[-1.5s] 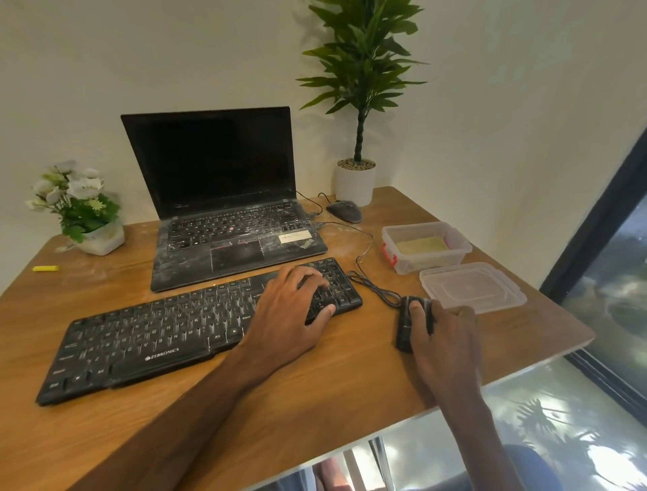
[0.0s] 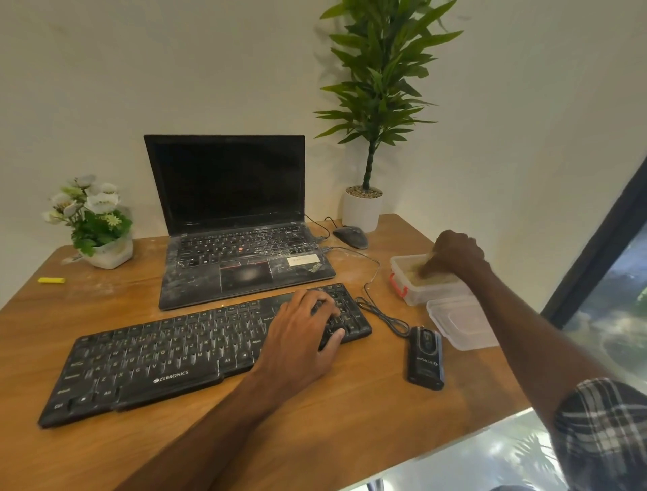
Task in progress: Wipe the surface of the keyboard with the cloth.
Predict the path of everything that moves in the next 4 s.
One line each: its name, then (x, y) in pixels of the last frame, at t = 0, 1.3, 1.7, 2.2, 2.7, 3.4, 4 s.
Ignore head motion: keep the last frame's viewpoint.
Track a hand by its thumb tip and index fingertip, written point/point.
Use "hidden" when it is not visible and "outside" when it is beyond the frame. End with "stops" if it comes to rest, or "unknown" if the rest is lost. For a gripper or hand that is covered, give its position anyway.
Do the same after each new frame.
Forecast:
yellow cleaning cloth: (431, 275) (326, 310) (324, 314) (315, 310) (239, 290) (115, 305) (103, 346)
left hand: (343, 329)/(336, 313) (300, 272)/(343, 281) (327, 279)/(338, 279) (280, 258)/(325, 269) (217, 246)/(252, 257) (80, 437)/(82, 308) (83, 428)/(66, 305)
right hand: (416, 276)/(438, 256) (324, 286)/(329, 281) (330, 292)/(333, 298) (309, 301)/(306, 287) (229, 287)/(223, 260) (122, 314)/(97, 299) (116, 338)/(76, 344)

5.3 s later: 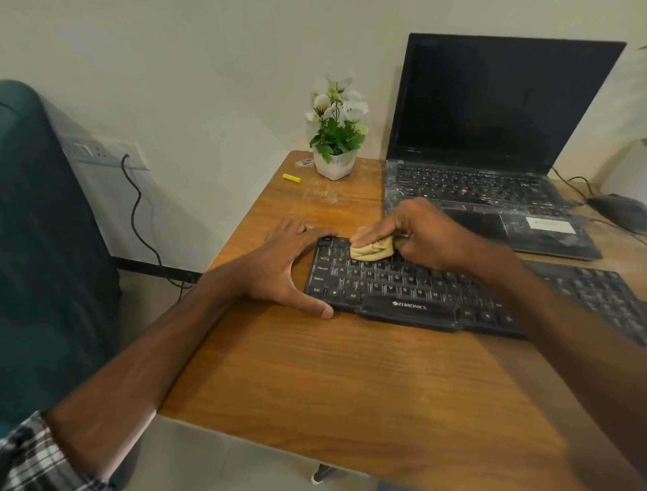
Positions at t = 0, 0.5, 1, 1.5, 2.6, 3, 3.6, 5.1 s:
yellow cleaning cloth: (372, 249) (441, 252) (447, 258) (439, 256) (501, 253) (517, 265) (519, 266) (560, 270)
left hand: (326, 310)/(338, 231) (326, 310)/(338, 231) (326, 310)/(338, 231) (326, 310)/(337, 231) (326, 309)/(339, 231) (348, 308)/(344, 230) (522, 341)/(493, 250) (519, 336)/(504, 249)
right hand: (389, 244)/(357, 240) (445, 248)/(422, 244) (472, 262)/(436, 256) (462, 257)/(428, 250) (526, 258)/(493, 247) (543, 269)/(507, 256) (535, 271)/(506, 256) (581, 271)/(550, 262)

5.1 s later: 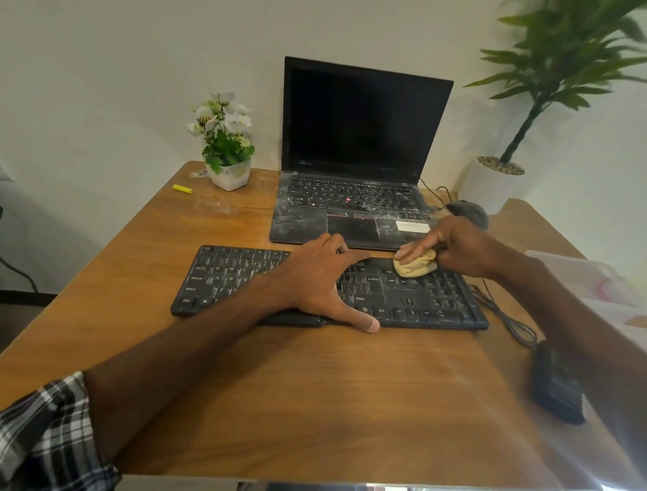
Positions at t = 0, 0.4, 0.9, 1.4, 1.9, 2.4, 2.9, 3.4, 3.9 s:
yellow cleaning cloth: (414, 264) (432, 267) (457, 268) (450, 267) (464, 269) (457, 264) (454, 263) (447, 264) (454, 271)
right hand: (430, 264)/(405, 259) (447, 268)/(420, 263) (471, 269)/(447, 261) (473, 265)/(444, 261) (484, 271)/(454, 259) (470, 270)/(449, 255) (461, 267)/(459, 268) (457, 271)/(454, 274) (460, 280)/(457, 280)

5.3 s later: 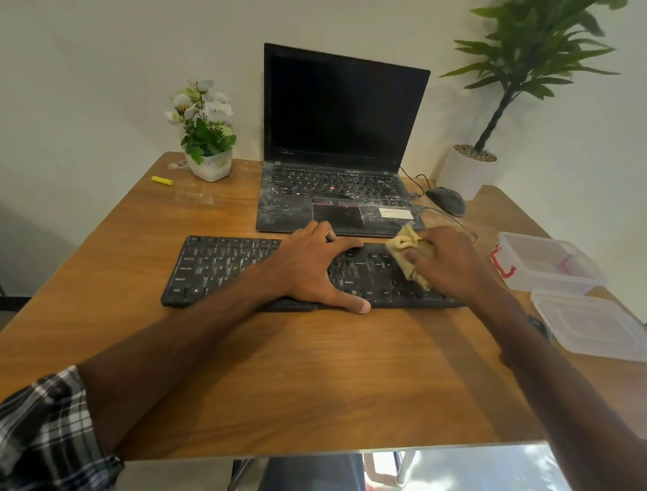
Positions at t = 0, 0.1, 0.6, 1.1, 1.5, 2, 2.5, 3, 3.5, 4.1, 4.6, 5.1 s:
yellow cleaning cloth: (406, 251) (400, 250) (377, 250) (356, 264) (347, 263) (304, 257) (330, 264) (306, 247) (245, 268) (250, 269) (276, 259) (239, 268)
left hand: (366, 305)/(362, 236) (366, 306)/(361, 237) (366, 308)/(349, 233) (292, 316)/(302, 228) (248, 315)/(266, 232) (247, 314)/(264, 233) (247, 312)/(263, 233) (247, 313)/(262, 234) (247, 312)/(264, 236) (247, 312)/(262, 235) (192, 316)/(202, 230) (194, 313)/(204, 231)
right hand: (408, 246)/(408, 245) (400, 248)/(404, 248) (377, 249)/(378, 253) (361, 276)/(358, 251) (363, 278)/(355, 245) (319, 269)/(307, 240) (345, 277)/(331, 245) (317, 258)/(303, 234) (263, 284)/(246, 251) (266, 285)/(255, 249) (293, 271)/(279, 235) (258, 278)/(238, 245)

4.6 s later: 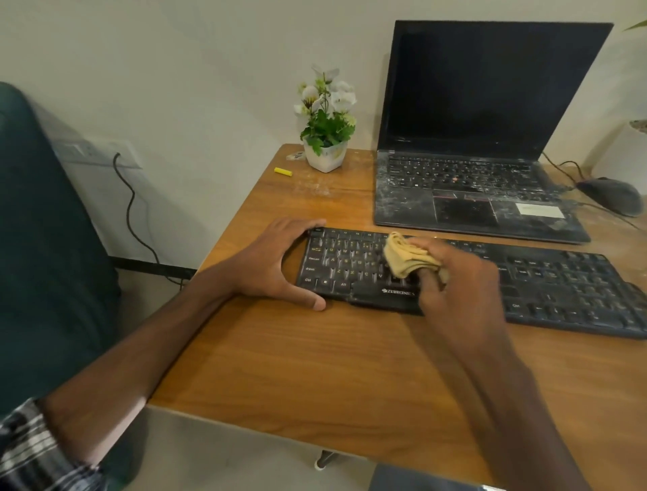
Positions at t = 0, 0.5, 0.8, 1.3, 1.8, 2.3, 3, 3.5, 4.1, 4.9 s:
yellow cleaning cloth: (406, 257) (367, 264) (336, 261) (329, 260) (309, 269) (321, 250) (308, 279) (299, 277) (369, 311) (428, 301)
right hand: (425, 272)/(411, 232) (387, 275)/(367, 240) (353, 268)/(335, 237) (347, 266)/(325, 239) (328, 274)/(298, 258) (337, 252)/(308, 232) (321, 282)/(286, 268) (318, 275)/(280, 266) (381, 306)/(346, 306) (450, 293)/(410, 294)

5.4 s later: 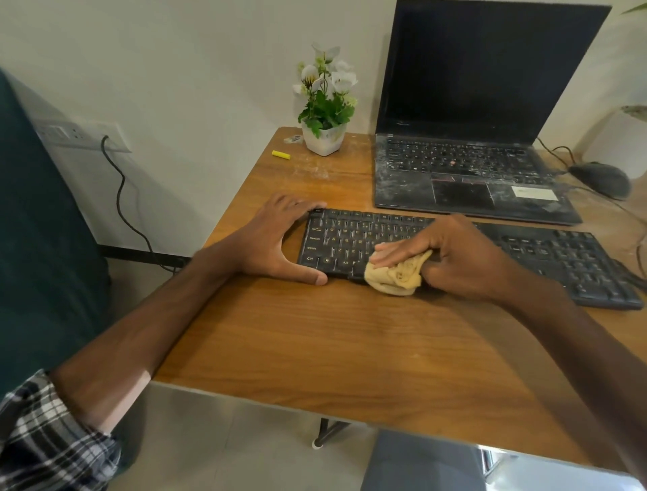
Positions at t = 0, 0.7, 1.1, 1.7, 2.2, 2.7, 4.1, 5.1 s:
yellow cleaning cloth: (395, 274) (402, 276) (415, 274) (432, 277) (502, 285) (498, 280) (530, 282) (624, 297)
left hand: (321, 278)/(324, 202) (383, 289)/(399, 209) (381, 287)/(399, 206) (383, 286)/(397, 205) (381, 283)/(402, 205) (380, 286)/(400, 206) (491, 299)/(490, 221) (511, 297)/(493, 221)
right hand: (417, 269)/(378, 259) (442, 288)/(390, 256) (449, 277)/(400, 253) (464, 279)/(418, 267) (535, 298)/(484, 271) (535, 295)/(483, 265) (567, 300)/(513, 273) outside/(613, 285)

